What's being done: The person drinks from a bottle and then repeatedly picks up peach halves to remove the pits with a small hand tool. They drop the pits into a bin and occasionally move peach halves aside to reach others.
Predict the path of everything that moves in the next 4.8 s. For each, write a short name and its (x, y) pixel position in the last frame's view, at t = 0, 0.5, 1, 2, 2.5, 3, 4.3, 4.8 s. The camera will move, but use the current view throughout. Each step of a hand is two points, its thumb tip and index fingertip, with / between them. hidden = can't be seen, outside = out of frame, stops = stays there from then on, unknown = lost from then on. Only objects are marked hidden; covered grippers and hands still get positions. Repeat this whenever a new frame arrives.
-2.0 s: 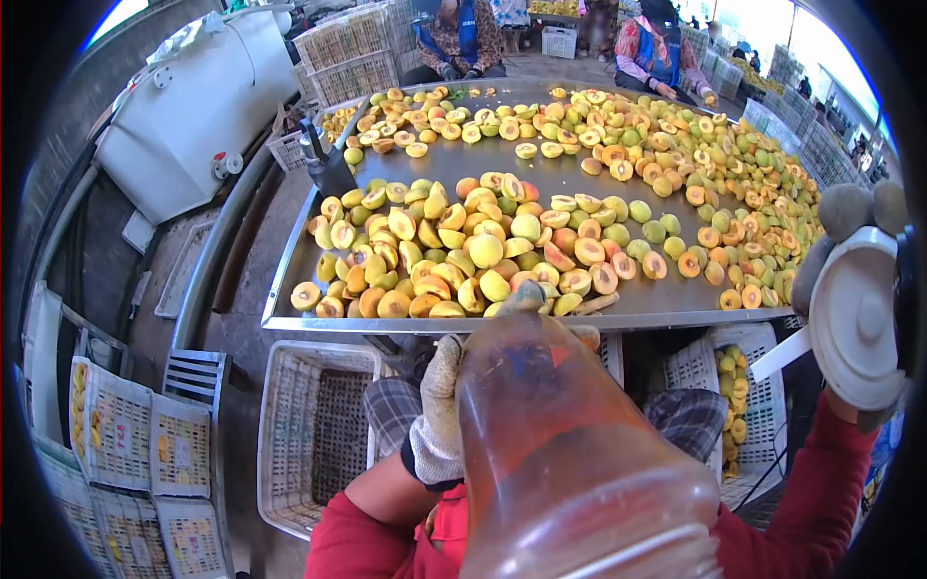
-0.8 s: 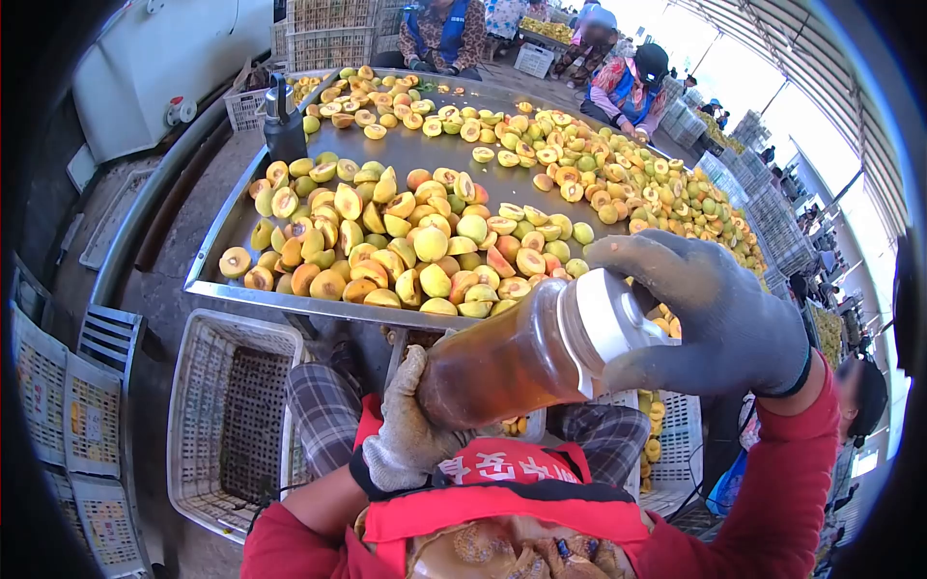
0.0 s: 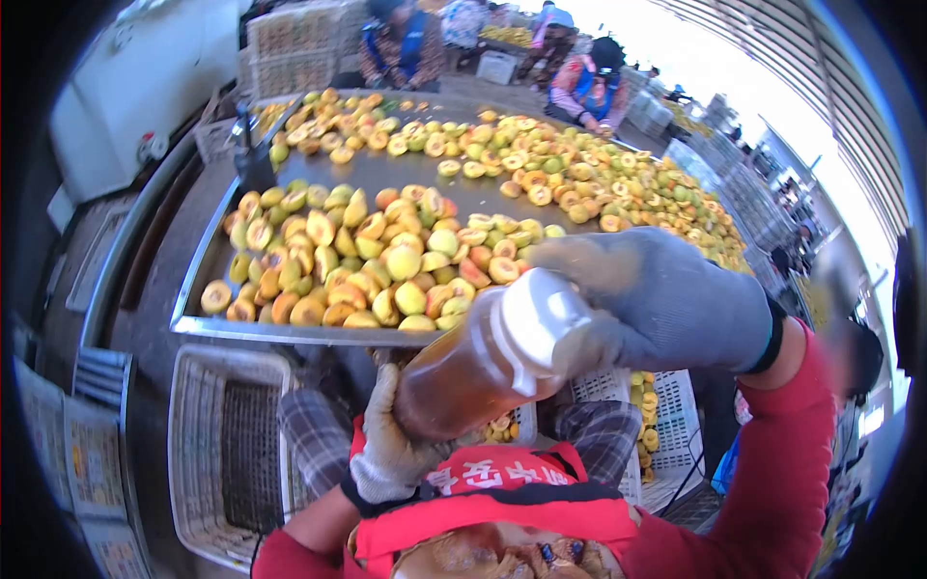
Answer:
clear bottle of tea: (463, 373) (437, 379) (437, 375) (482, 380) (487, 384) (225, 240) (216, 243) (216, 243)
white bottle lid with strap: (545, 318) (537, 330) (498, 324) (509, 325) (490, 337) (222, 169) (201, 211) (201, 211)
yellow-green peach half: hidden hidden hidden hidden hidden (419, 323) (419, 323) (470, 342)
left hand: (387, 365)/(446, 354) (375, 369)/(425, 360) (366, 370)/(421, 357) (484, 338)/(478, 383) (452, 353)/(454, 391) (185, 186)/(189, 213) (309, 290)/(310, 282) (465, 326)/(454, 313)
right hand: (557, 365)/(539, 278) (561, 372)/(510, 270) (548, 258)/(523, 260) (494, 407)/(524, 308) (467, 404)/(491, 317) (498, 305)/(507, 268) (528, 309)/(524, 300) (527, 314)/(520, 300)

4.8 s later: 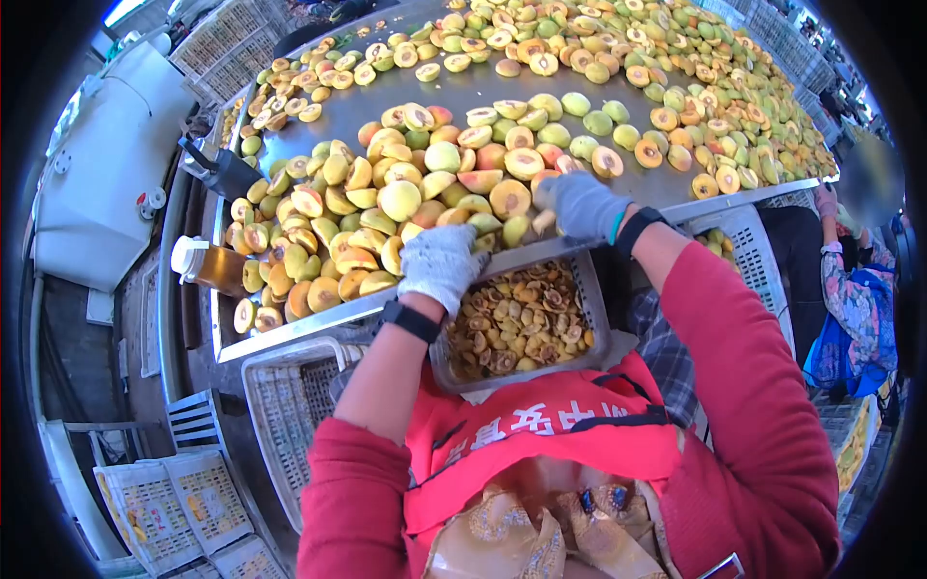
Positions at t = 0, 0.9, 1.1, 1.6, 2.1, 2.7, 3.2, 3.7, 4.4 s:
wooden-handled pitting tool: (545, 220) (675, 312) (666, 361) (602, 366) (570, 343) hidden hidden hidden hidden
yellow-green peach half: (495, 275) (624, 295) (605, 333) (543, 339) (512, 327) (366, 303) (376, 321) (389, 319) (395, 312)
left hand: (485, 256)/(468, 243) (616, 299)/(616, 274) (620, 330)/(631, 315) (517, 341)/(569, 318) (480, 318)/(526, 297) (330, 297)/(364, 268) (323, 313)/(368, 278) (337, 307)/(384, 274) (337, 305)/(392, 267)
right hand: (562, 215)/(548, 199) (658, 312)/(642, 292) (655, 358)/(638, 347) (593, 394)/(597, 357) (564, 367)/(563, 348) (530, 365)/(528, 355) (510, 287)/(505, 281) (465, 351)/(453, 345) (520, 327)/(517, 320)

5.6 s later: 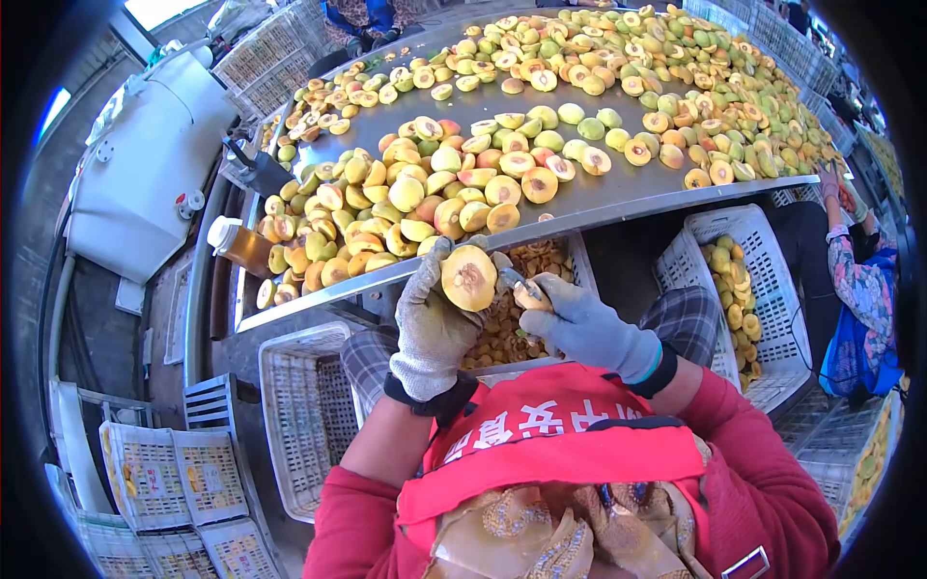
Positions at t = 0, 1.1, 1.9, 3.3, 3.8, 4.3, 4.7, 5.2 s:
wooden-handled pitting tool: (530, 297) (515, 287) (501, 311) (521, 292) (521, 281) (552, 287) (560, 283) (567, 276)
yellow-green peach half: (469, 278) (476, 270) (479, 289) (490, 266) (477, 263) (379, 276) (369, 321) (358, 373)
left hand: (419, 256)/(454, 240) (459, 263)/(471, 229) (497, 255)/(511, 253) (492, 232)/(506, 227) (475, 226)/(491, 222) (375, 248)/(382, 239) (375, 256)/(350, 238) (368, 226)/(352, 214)
right hand: (524, 323)/(527, 304) (507, 313)/(507, 291) (502, 334)/(513, 313) (529, 305)/(532, 282) (530, 291)/(537, 279) (550, 292)/(560, 289) (558, 301)/(566, 282) (561, 290)/(563, 276)

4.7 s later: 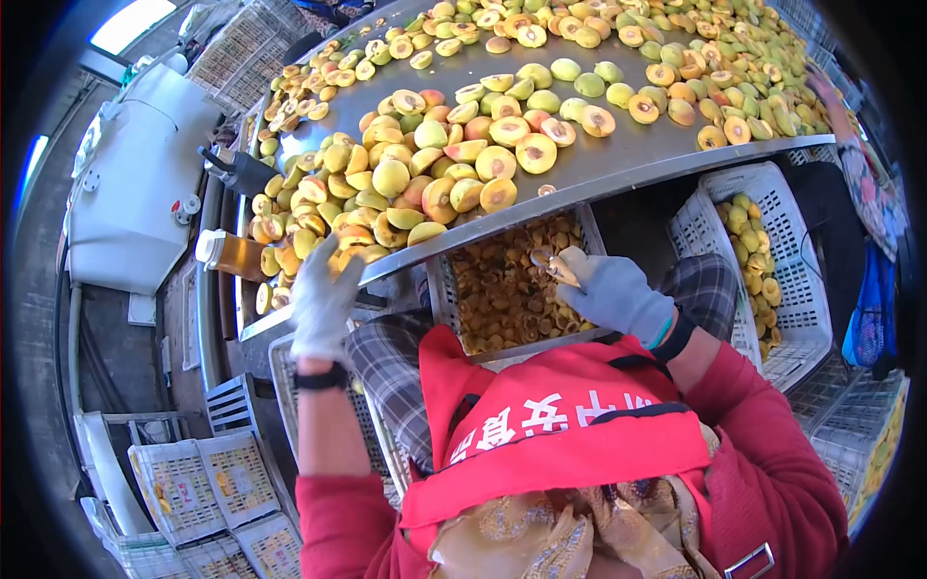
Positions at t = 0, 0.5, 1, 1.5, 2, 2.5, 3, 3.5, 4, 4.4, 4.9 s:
wooden-handled pitting tool: (565, 269) (571, 264) (528, 261) (526, 291) (509, 294) (504, 301) (502, 301) (488, 302) (496, 306) (497, 307) (504, 314)
yellow-green peach half: (364, 317) (362, 369) (361, 415) stops
yellow-orange peach half: hidden (355, 220) (491, 291) (483, 289) (479, 285) (482, 287) (480, 277) (478, 280) (486, 283) stops
left hand: (358, 260)/(330, 242) (347, 225)/(331, 213) (436, 273)/(502, 267) (436, 276)/(474, 254) (446, 276)/(467, 244) (459, 258)/(479, 244) (456, 254)/(470, 236) (462, 252)/(465, 233) (479, 257)/(482, 244) (491, 267)/(497, 258) (497, 262)/(499, 250)
right hand: (564, 290)/(572, 267) (566, 281)/(567, 264) (510, 289)/(507, 262) (519, 319)/(532, 288) (508, 320)/(522, 293) (508, 331)/(519, 301) (499, 329)/(507, 296) (484, 333)/(484, 305) (499, 332)/(507, 299) (501, 339)/(506, 314) (499, 338)/(487, 308)

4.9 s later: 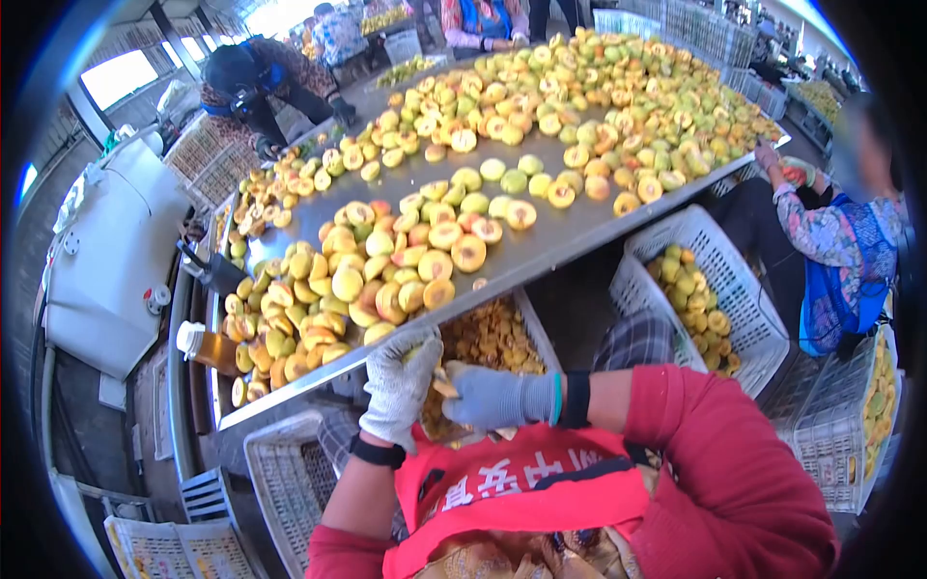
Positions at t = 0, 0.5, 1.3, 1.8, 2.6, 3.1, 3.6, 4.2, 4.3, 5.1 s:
wooden-handled pitting tool: (445, 388) (439, 383) (437, 396) (430, 398) (475, 350) (472, 346) (474, 357) (481, 356) (474, 349) (440, 364)
yellow-orange peach half: (432, 366) (426, 365) (428, 368) (419, 358) (364, 350) hidden hidden hidden hidden hidden
yellow peach half: (380, 333) (380, 333) (380, 333) (380, 333) (380, 333) (380, 333) (391, 321) (389, 305) (386, 304) (405, 360)
left hand: (434, 347)/(436, 337) (417, 334)/(414, 326) (422, 334)/(430, 345) (396, 323)/(414, 327) (310, 345)/(348, 325) (290, 381)/(279, 374) (393, 328)/(375, 325) (385, 301)/(374, 290) (377, 303)/(377, 295) (364, 346)/(394, 326)
right hand: (442, 408)/(430, 384) (436, 398)/(436, 376) (438, 418)/(443, 409) (422, 418)/(441, 431) (472, 312)/(461, 363) (467, 312)/(462, 355) (464, 331)/(465, 368) (464, 329)/(464, 356) (454, 333)/(456, 352) (433, 381)/(434, 371)

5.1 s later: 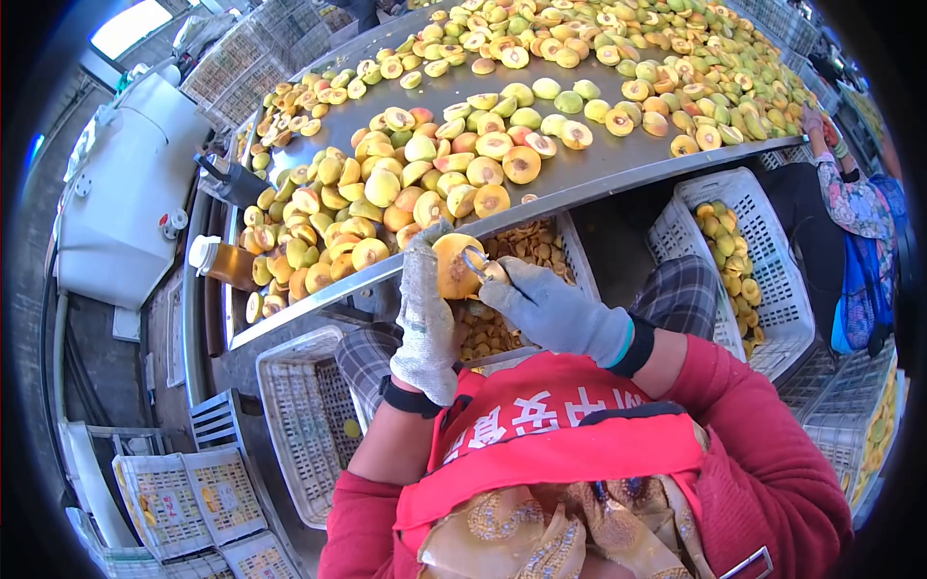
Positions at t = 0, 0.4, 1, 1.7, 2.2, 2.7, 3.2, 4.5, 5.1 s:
wooden-handled pitting tool: (494, 275) (488, 286) (490, 301) (543, 250) (552, 257) (527, 273) (486, 281) (485, 281) (524, 278)
yellow peach half: (456, 266) (461, 271) (479, 275) (449, 221) (324, 370) hidden hidden hidden hidden
yellow-orange peach half: (371, 255) (371, 255) (371, 255) (371, 255) (371, 255) (386, 226) (442, 260) (455, 251) (485, 242)
left hand: (410, 245)/(443, 227) (432, 250)/(449, 228) (468, 248)/(488, 249) (404, 204)/(445, 201) (322, 275)/(302, 273) (390, 224)/(376, 213) (394, 254)/(432, 230) (453, 247)/(446, 222) (467, 205)/(488, 210)
right hand: (486, 294)/(484, 283) (478, 304)/(478, 310) (480, 314)/(496, 340) (541, 219)/(532, 244) (550, 229)/(536, 257) (507, 248)/(506, 277) (470, 283)/(470, 304) (473, 294)/(480, 292) (498, 253)/(506, 288)

